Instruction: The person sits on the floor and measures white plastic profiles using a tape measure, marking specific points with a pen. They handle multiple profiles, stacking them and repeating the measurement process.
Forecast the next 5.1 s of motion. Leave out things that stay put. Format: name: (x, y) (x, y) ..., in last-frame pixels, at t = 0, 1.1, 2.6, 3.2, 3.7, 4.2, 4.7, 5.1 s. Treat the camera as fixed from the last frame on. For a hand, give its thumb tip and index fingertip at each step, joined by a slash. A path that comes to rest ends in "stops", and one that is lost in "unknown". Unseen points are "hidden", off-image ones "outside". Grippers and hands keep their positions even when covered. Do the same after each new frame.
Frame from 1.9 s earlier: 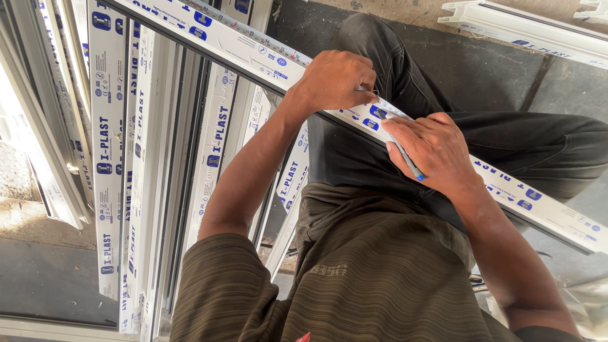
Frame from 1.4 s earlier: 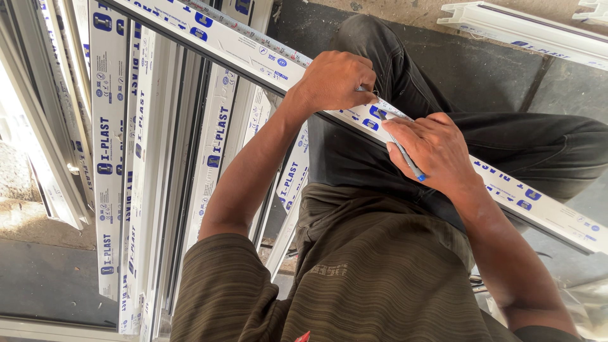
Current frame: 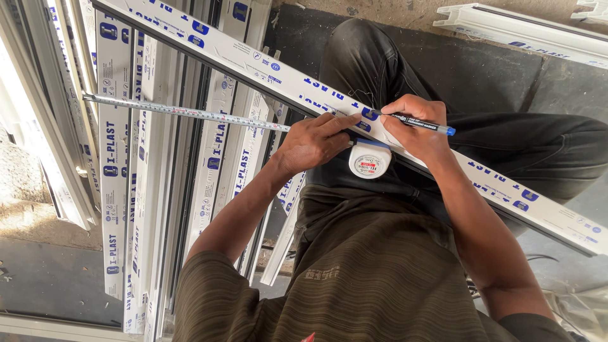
marker pen with blue end: (418, 123) (420, 118) (428, 108) (433, 187) (497, 249) (533, 277) (519, 249) (532, 251)
white tape measure: (370, 160) (370, 160) (369, 158) (414, 178) (465, 229) (527, 268) (512, 244) (518, 245)
white plastic profile with black seal: (356, 114) (355, 114) (354, 111) (388, 134) stops
white grooved plastic profile: (540, 36) (540, 36) (540, 36) (540, 36) (540, 36) (540, 36) outside (581, 27)
left hand: (347, 145)/(340, 143) (348, 145)/(339, 143) (347, 145)/(337, 144) (407, 162)/(403, 162) (462, 199)/(463, 206) (538, 100)/(544, 81) (497, 34)/(507, 5) outside
right hand: (384, 115)/(386, 111) (384, 112)/(385, 110) (397, 108)/(394, 104) (415, 187)/(431, 162) (467, 248)/(500, 220) (525, 259)/(562, 269) (514, 237)/(544, 241) (530, 233)/(556, 241)

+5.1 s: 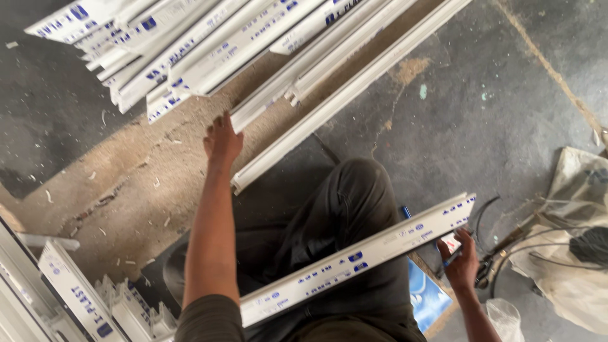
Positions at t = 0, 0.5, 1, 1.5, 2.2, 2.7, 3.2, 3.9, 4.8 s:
marker pen with blue end: (454, 255) (462, 252) (410, 201) (339, 131) (237, 297) (194, 298) (278, 248) (266, 257) (252, 270)
white plastic profile with black seal: (280, 297) (280, 297) (280, 297) (280, 297) (221, 292) (221, 282) (222, 282) (218, 284) (210, 289)
white plastic profile with black seal: (318, 49) (332, 37) (441, 152) (321, 314) outside outside outside outside outside
left hand: (243, 131)/(226, 108) (237, 126)/(220, 112) (261, 175)/(238, 143) outside/(155, 330) outside/(143, 341) (180, 341)/(138, 341) outside outside outside
right hand: (438, 241)/(459, 228) (445, 241)/(466, 229) (443, 190)/(472, 151) (349, 132)/(331, 120) (225, 315)/(207, 287) (186, 316)/(164, 296) (264, 261)/(260, 237) (249, 268)/(245, 243) (236, 281)/(233, 255)

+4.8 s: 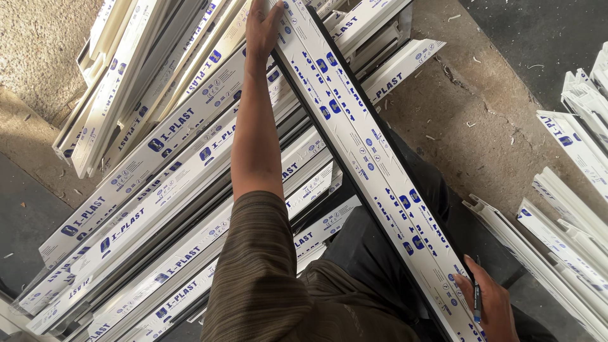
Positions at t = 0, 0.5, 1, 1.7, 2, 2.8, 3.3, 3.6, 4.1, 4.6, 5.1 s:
marker pen with blue end: (477, 294) (476, 293) (476, 292) (474, 291) (474, 292) (474, 293) (453, 307) (451, 305) outside outside outside
white plastic profile with black seal: (394, 219) (393, 219) (393, 217) (394, 217) (393, 218) (394, 220) (392, 219) (391, 214) (381, 250) stops
white plastic profile with black seal: (414, 205) (413, 205) (413, 204) (413, 202) (413, 203) (414, 205) (416, 208) (418, 210) (431, 270) (439, 290) (437, 285)
right hand: (458, 275)/(467, 260) (456, 272)/(466, 259) (456, 273)/(466, 259) (456, 273)/(467, 259) (456, 273)/(467, 260) (455, 273)/(468, 257) (426, 296)/(467, 275) (423, 295)/(463, 274) (414, 304)/(446, 290) outside outside

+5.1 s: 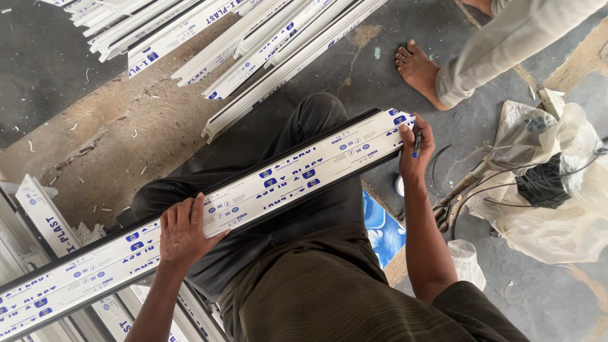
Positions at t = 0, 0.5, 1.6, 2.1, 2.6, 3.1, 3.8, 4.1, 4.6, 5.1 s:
marker pen with blue end: (417, 142) (414, 148) (416, 143) (420, 143) (256, 196) (252, 178) (242, 181) (208, 188) (204, 206) (206, 204)
white plastic profile with black seal: (217, 224) (211, 218) (204, 222) (126, 256) (128, 267) (135, 278) (101, 287) (78, 294) stops
white plastic profile with black seal: (211, 202) (208, 201) (210, 203) (177, 222) (198, 208) (194, 204) (182, 208) stops
left hand: (226, 232)/(199, 195) (225, 235)/(199, 196) (226, 235)/(198, 196) (230, 232)/(202, 193) (237, 223)/(203, 188) (219, 228)/(180, 191) (200, 233)/(160, 204) (196, 237)/(154, 208) stops
right hand: (404, 127)/(410, 118) (408, 128)/(410, 120) (404, 127)/(405, 120) (411, 122)/(418, 114) (235, 202)/(229, 196) (232, 184)/(226, 179) (218, 193)/(212, 188) (192, 205)/(191, 204) (186, 215)/(186, 214) (188, 215)/(188, 214)

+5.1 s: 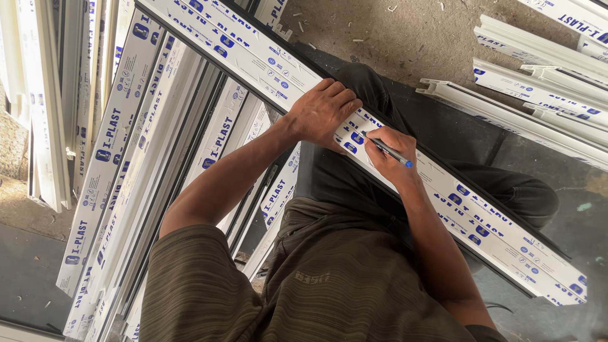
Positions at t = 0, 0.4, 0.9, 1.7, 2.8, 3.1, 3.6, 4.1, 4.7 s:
marker pen with blue end: (389, 151) (388, 151) (419, 145) (538, 168) (547, 180) (502, 151) (507, 126) (520, 114) (560, 116)
white plastic profile with black seal: (351, 145) (350, 146) (349, 144) (364, 163) stops
white plastic profile with black seal: (366, 124) (365, 125) (367, 123) (339, 118) (448, 75) (401, 61) (390, 40) (379, 45) (379, 45)
white plastic profile with black seal: hidden hidden hidden (575, 120) (575, 120) (575, 120) (575, 120) (575, 120) (601, 104)
left hand: (347, 154)/(357, 101) (347, 156)/(356, 101) (346, 154)/(357, 101) (351, 144)/(368, 100) (438, 82)/(422, 50) (397, 79)/(407, 43) (441, 73)/(450, 43) (491, 88)/(514, 59) (534, 64)/(531, 50)
right hand: (368, 137)/(370, 137) (368, 136)/(370, 137) (381, 137)/(382, 136) (529, 159)/(540, 148) (517, 181)/(542, 148) (492, 149)/(506, 117) (498, 118)/(522, 100) (513, 106)/(533, 97) (554, 98)/(592, 94)

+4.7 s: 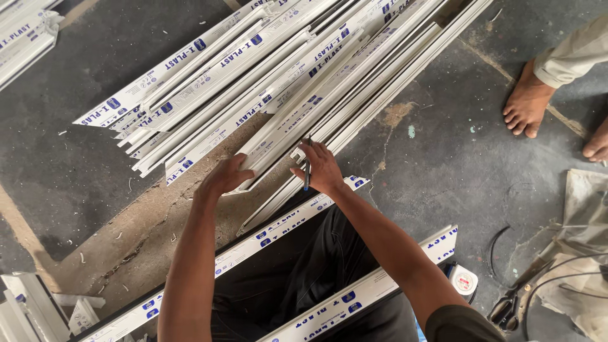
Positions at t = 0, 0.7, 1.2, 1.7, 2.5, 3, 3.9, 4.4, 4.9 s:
marker pen with blue end: (307, 167) (387, 143) (330, 177) (304, 244) (284, 294) (279, 291) (272, 293) (282, 284) (282, 272)
white plastic profile with black seal: (295, 332) (295, 332) (295, 332) outside (247, 318) (252, 306) (251, 303) (251, 315) (248, 312)
white plastic profile with black seal: (333, 90) (356, 137) (296, 139) (270, 200) (242, 267) (250, 262) (253, 259) (250, 273) (255, 263)
left hand: (255, 175)/(249, 165) (278, 288)/(258, 263) outside outside outside outside outside outside outside
right hand: (289, 169)/(298, 142) (373, 128)/(380, 122) (276, 184)/(288, 143) unknown

